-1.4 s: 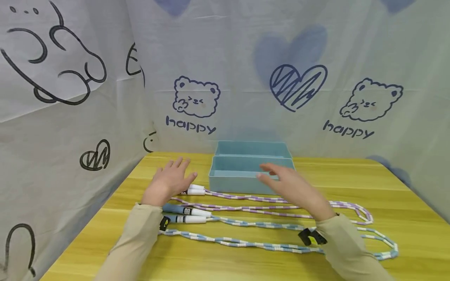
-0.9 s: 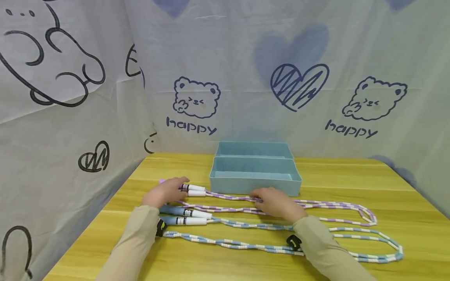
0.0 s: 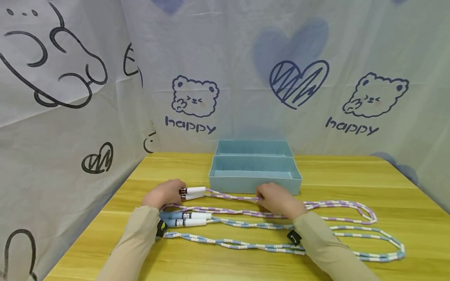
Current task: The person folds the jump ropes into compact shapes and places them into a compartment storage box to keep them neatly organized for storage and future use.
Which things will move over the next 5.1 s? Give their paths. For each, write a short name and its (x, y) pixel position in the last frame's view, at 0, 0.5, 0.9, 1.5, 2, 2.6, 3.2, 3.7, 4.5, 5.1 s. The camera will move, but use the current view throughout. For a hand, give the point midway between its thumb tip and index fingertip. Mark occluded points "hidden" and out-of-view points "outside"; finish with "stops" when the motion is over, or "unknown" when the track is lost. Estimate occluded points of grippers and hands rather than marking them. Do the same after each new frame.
purple and white beaded jump rope: (246, 200) (255, 172) (269, 173) (289, 147) (291, 157) (275, 150) (276, 167) (276, 185) (260, 168) (272, 175)
left hand: (185, 194) (197, 192) (205, 189) (208, 162) (210, 179) (236, 159) (260, 177) (240, 189) (232, 174) (243, 181)
right hand: (256, 197) (280, 158) (305, 150) (340, 148) (370, 130) (328, 143) (259, 173) (273, 169) (248, 192) (243, 204)

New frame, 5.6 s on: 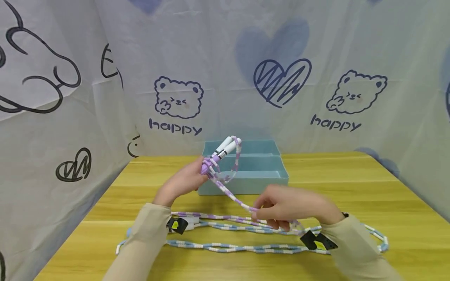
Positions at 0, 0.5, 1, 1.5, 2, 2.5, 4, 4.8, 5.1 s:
purple and white beaded jump rope: (221, 176) (245, 190) (247, 196) (243, 189) (249, 194) (247, 190) (234, 166) (238, 178) (240, 185)
left hand: (210, 171) (225, 197) (241, 201) (235, 195) (236, 201) (234, 198) (227, 163) (236, 176) (240, 184)
right hand: (250, 216) (245, 169) (243, 166) (243, 162) (263, 155) (279, 151) (251, 205) (237, 193) (242, 183)

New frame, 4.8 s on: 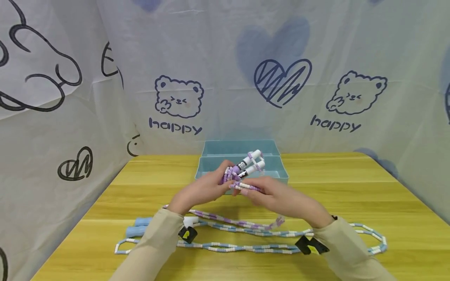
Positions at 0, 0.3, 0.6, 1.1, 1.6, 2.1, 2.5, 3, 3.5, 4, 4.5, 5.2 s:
purple and white beaded jump rope: (238, 176) (239, 184) (239, 188) (239, 187) (247, 189) (248, 185) (250, 185) (253, 188) (256, 189) (249, 178) (241, 167) (237, 168)
left hand: (235, 175) (239, 183) (241, 183) (243, 184) (238, 188) (235, 187) (237, 187) (244, 182) (248, 186) (242, 177) (230, 165) (231, 164)
right hand: (237, 192) (242, 181) (238, 175) (238, 179) (257, 168) (276, 155) (282, 153) (282, 161) (281, 163) (278, 171) (268, 183) (245, 211)

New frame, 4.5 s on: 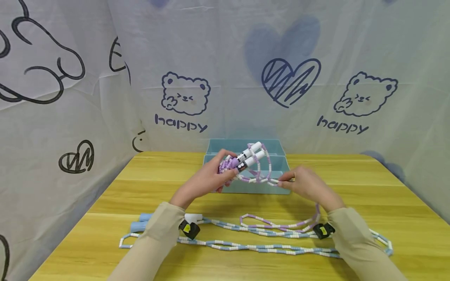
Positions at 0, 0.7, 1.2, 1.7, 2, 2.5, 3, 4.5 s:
purple and white beaded jump rope: (246, 165) (243, 167) (246, 169) (250, 184) (246, 185) (243, 189) (251, 185) (247, 181)
left hand: (236, 163) (237, 163) (242, 167) (248, 180) (251, 187) (248, 183) (244, 183) (238, 180)
right hand: (273, 182) (250, 210) (245, 185) (249, 171) (245, 175) (239, 184) (255, 178) (295, 157)

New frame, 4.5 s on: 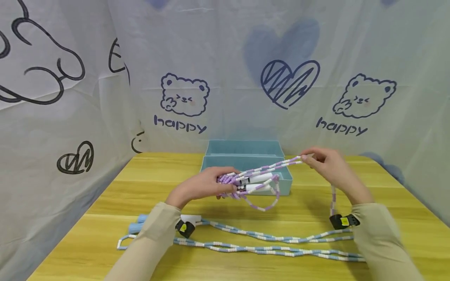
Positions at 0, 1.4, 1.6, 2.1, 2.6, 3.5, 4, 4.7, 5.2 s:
purple and white beaded jump rope: (246, 183) (241, 170) (242, 173) (249, 184) (255, 198) (258, 193) (250, 185) (250, 182) (247, 177)
left hand: (237, 182) (235, 170) (237, 172) (246, 183) (248, 196) (252, 187) (242, 180) (246, 176) (242, 172)
right hand: (294, 158) (256, 205) (250, 201) (253, 180) (260, 165) (264, 178) (260, 176) (259, 185) (256, 189)

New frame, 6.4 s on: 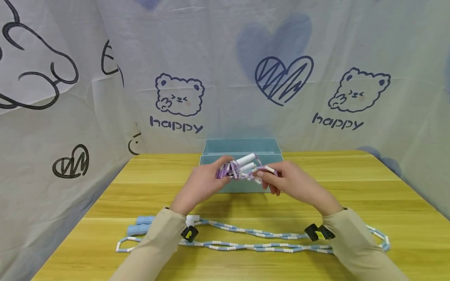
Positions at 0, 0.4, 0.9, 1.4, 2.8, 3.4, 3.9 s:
purple and white beaded jump rope: (239, 169) (254, 193) (255, 196) (245, 169) (242, 173) (242, 168) (249, 168)
left hand: (231, 168) (247, 188) (247, 188) (237, 166) (235, 165) (235, 161) (248, 176)
right hand: (256, 179) (257, 165) (262, 163) (266, 154) (261, 163) (258, 162) (265, 162)

